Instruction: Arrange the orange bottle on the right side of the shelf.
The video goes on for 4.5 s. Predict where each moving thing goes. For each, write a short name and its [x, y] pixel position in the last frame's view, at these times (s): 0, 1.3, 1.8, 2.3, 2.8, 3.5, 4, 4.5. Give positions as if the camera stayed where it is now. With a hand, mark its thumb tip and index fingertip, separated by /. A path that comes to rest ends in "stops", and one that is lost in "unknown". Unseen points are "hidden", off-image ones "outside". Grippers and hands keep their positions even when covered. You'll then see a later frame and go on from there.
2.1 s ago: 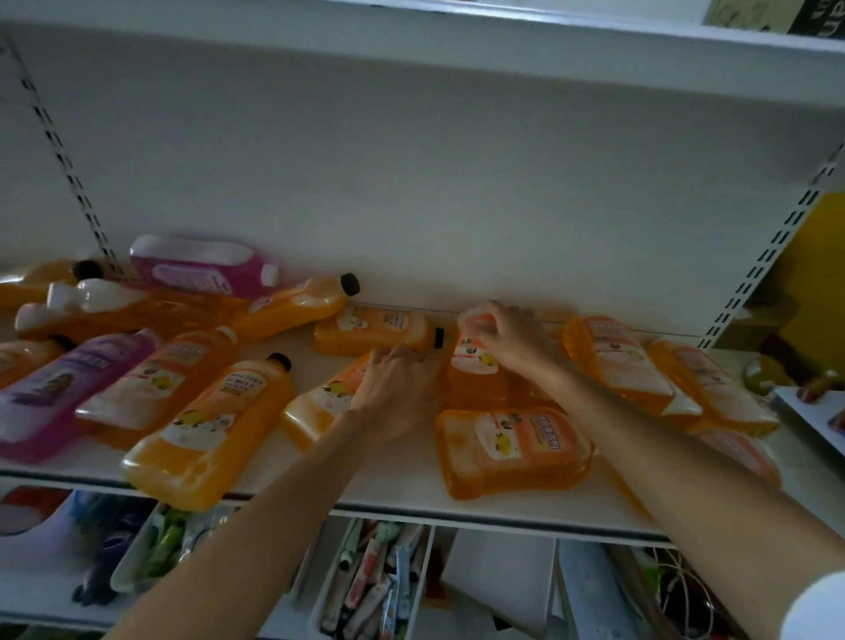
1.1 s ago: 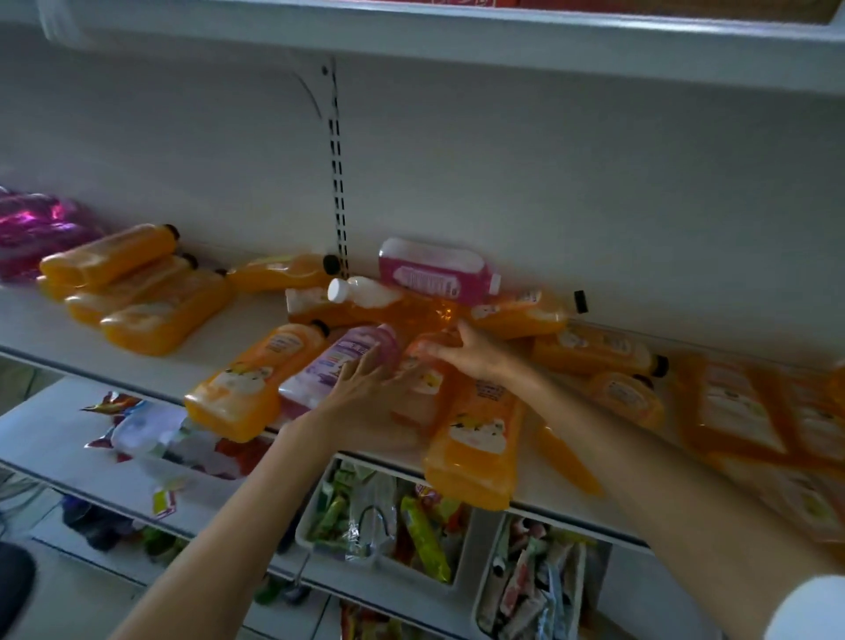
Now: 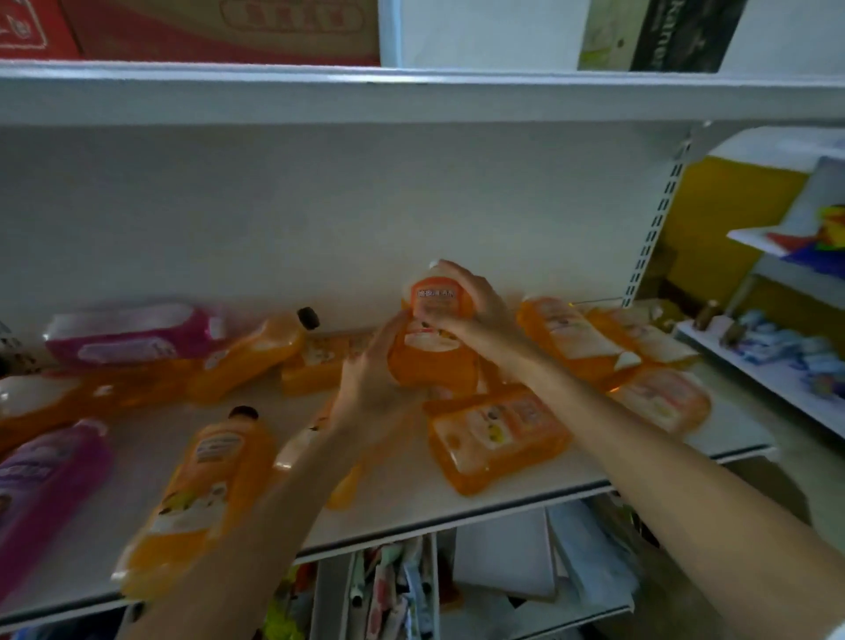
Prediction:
orange bottle with white cap: [434, 337] hidden hidden [497, 338] stops
orange bottle with white cap: [92, 393] [109, 387] [81, 385] [64, 317] [385, 309] [483, 318] [395, 362] [348, 405]
pink floor cleaner bottle: [42, 501] [10, 511] [57, 505] [26, 510] stops
left hand: [440, 382]/[413, 303] [99, 457]/[103, 432] [3, 462]/[14, 425] [119, 338]/[23, 286] [394, 306]/[379, 277] [485, 329]/[442, 277] [362, 423]/[365, 368] [330, 444]/[333, 375]
right hand: [410, 305]/[427, 262] [161, 393]/[147, 346] [22, 424]/[17, 369] [21, 306]/[78, 280] [364, 266]/[397, 222] [456, 261]/[476, 254] [354, 316]/[386, 296] [331, 346]/[376, 341]

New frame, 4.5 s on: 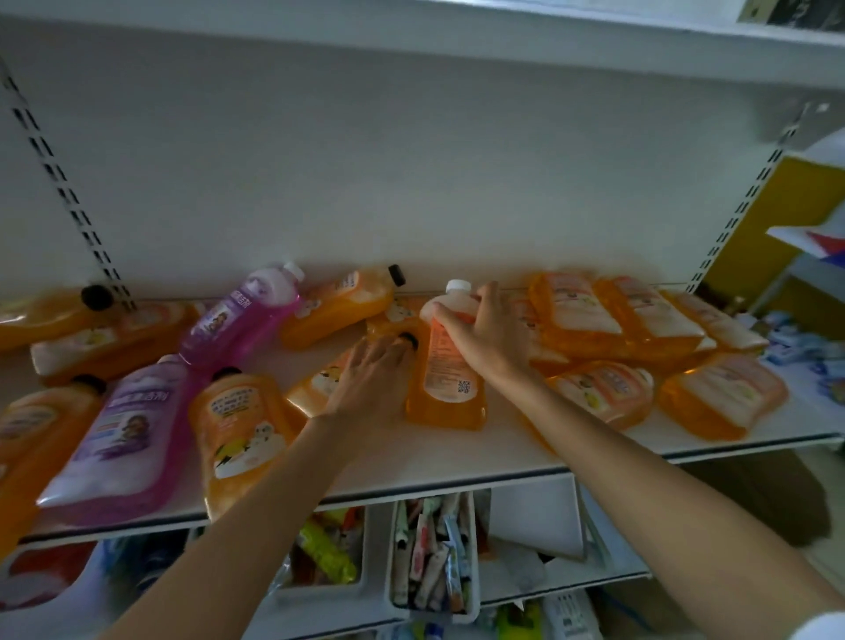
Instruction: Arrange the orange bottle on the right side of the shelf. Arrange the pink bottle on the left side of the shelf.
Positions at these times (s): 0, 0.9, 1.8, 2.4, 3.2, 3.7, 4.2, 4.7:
orange bottle with white cap: [449, 360] [455, 397] [462, 397] [483, 384] stops
pink floor cleaner bottle: [129, 438] [129, 438] [129, 438] [168, 433] [135, 333] outside outside outside
left hand: [422, 396]/[425, 332] [460, 439]/[436, 360] [446, 424]/[447, 365] [124, 533]/[90, 406] [78, 396]/[30, 325] outside outside outside
right hand: [430, 303]/[468, 303] [429, 338]/[461, 305] [445, 346]/[441, 336] [129, 375]/[182, 351] [102, 278]/[130, 270] outside outside outside

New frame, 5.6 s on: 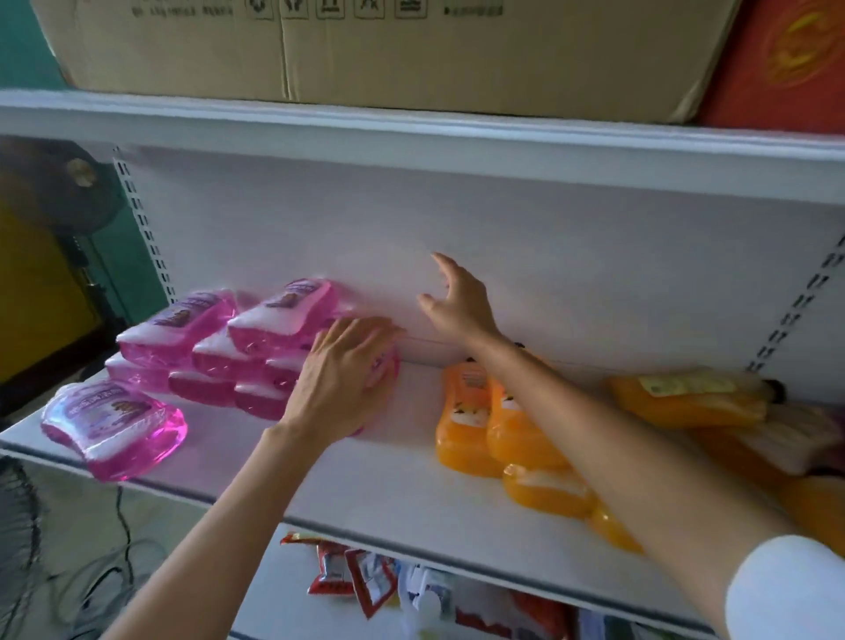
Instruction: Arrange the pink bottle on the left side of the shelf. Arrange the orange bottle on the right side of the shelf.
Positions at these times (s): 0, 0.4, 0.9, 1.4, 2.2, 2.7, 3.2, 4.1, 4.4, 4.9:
pink floor cleaner bottle: outside outside outside outside [546, 379] [299, 454] [274, 457] hidden hidden hidden
orange bottle with black cap: [693, 399] [693, 399] [693, 399] [693, 399] [693, 399] [693, 399] [693, 399] [705, 399] [710, 399] [807, 386]
left hand: [392, 363]/[401, 339] [698, 415]/[728, 388] outside outside [582, 422]/[496, 367] [354, 492]/[247, 451] [355, 456]/[258, 426] [688, 440]/[681, 377] [664, 413]/[662, 361] [781, 383]/[773, 358]
right hand: [421, 294]/[435, 253] [718, 335]/[735, 302] outside outside [516, 377]/[549, 307] [269, 440]/[285, 382] [280, 403]/[286, 395] [753, 430]/[766, 372] [746, 420]/[765, 375] [834, 380]/outside

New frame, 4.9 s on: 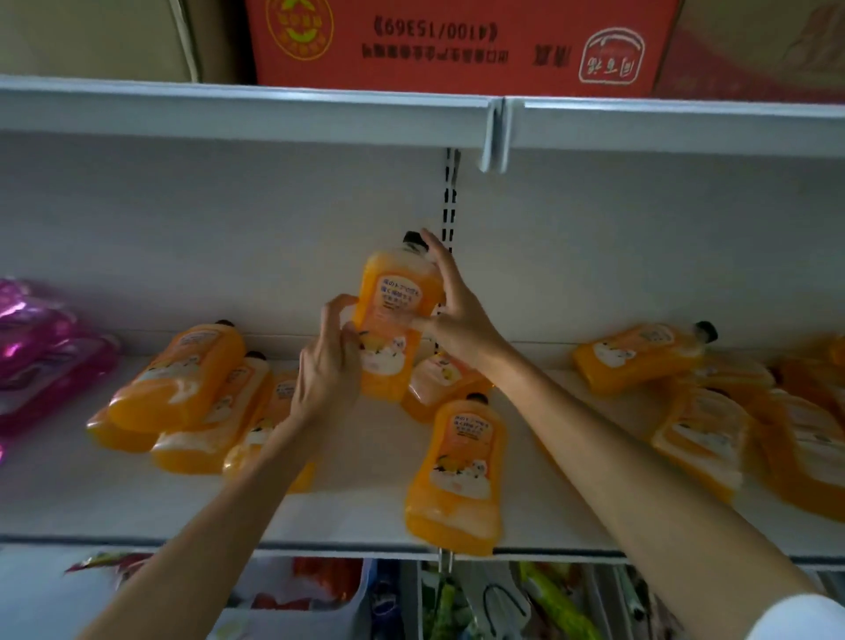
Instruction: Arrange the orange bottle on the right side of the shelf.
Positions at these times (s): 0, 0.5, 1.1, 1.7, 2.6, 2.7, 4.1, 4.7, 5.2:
orange bottle with black cap: [393, 321] [358, 408] [362, 447] [375, 431] stops
orange bottle with white cap: [442, 383] [442, 383] [435, 380] [447, 360] outside outside outside stops
orange bottle with black cap: [458, 475] [458, 475] [458, 475] [458, 475] [458, 475] [458, 475] [458, 475] [470, 446] [455, 420]
orange bottle with black cap: [619, 460] [619, 460] [619, 460] [619, 460] [619, 460] [619, 460] [619, 460] [557, 464] [514, 442]
left hand: [346, 319]/[354, 299] [382, 475]/[328, 378] [408, 411]/[392, 358] [447, 401]/[416, 338] outside outside [755, 390]/[740, 368] [502, 463]/[501, 403] [513, 385]/[507, 396]
right hand: [382, 311]/[415, 232] [340, 383]/[359, 327] [453, 354]/[496, 340] [435, 330]/[476, 324] outside outside [771, 337]/[750, 304] [514, 417]/[508, 399] [491, 376]/[510, 394]

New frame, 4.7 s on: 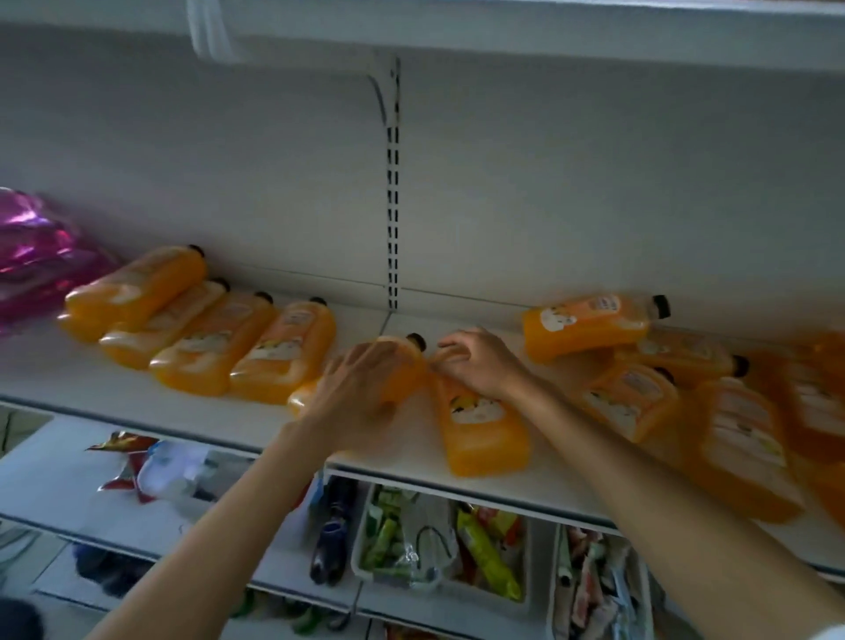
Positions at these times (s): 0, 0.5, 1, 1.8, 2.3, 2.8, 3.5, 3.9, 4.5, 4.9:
orange bottle with black cap: [367, 379] [369, 360] [373, 343] [389, 338] stops
orange bottle with black cap: [481, 420] [435, 390] [459, 354] stops
orange bottle with black cap: [590, 325] [590, 325] [596, 320] [490, 266] [257, 267] [201, 309] [241, 303] stops
orange bottle with black cap: [627, 402] [627, 402] [627, 402] [627, 402] [627, 402] [627, 402] [627, 402] [627, 402] [614, 426] [614, 413]
left hand: [397, 400]/[411, 346] [411, 326]/[415, 340] [430, 362]/[422, 317] [454, 334]/[429, 287] [244, 289]/[229, 232] [72, 272]/[122, 291] [163, 273]/[169, 269] [449, 343]/[466, 322] [611, 466]/[603, 387] [597, 441]/[600, 383]
right hand: [428, 363]/[436, 349] [416, 322]/[434, 342] [527, 295]/[558, 273] [473, 252]/[474, 209] [287, 215]/[298, 200] [198, 263]/[243, 251] [260, 254]/[291, 246] [489, 299]/[521, 274] [604, 354]/[613, 355] [622, 352]/[635, 379]

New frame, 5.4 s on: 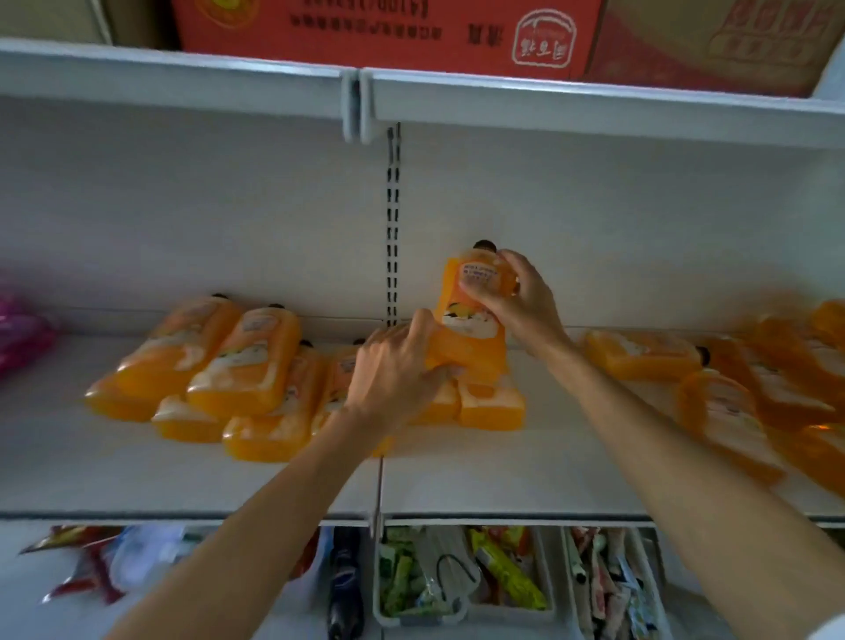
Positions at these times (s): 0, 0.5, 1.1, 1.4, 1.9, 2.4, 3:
orange bottle with black cap: [473, 314] [336, 371] [302, 378] stops
orange bottle with black cap: [643, 355] [643, 355] [643, 355] [621, 355] [577, 378] [535, 321] [413, 364]
left hand: [468, 359]/[433, 323] [329, 412]/[320, 352] [517, 397]/[507, 371] [605, 405]/[602, 375] [617, 409]/[580, 356] [572, 370]/[543, 327] [422, 375]/[408, 330]
right hand: [460, 277]/[493, 251] [319, 326]/[332, 310] [560, 319]/[590, 306] [635, 330]/[667, 322] [589, 358]/[598, 328] [541, 307]/[553, 254] [401, 320]/[406, 295]

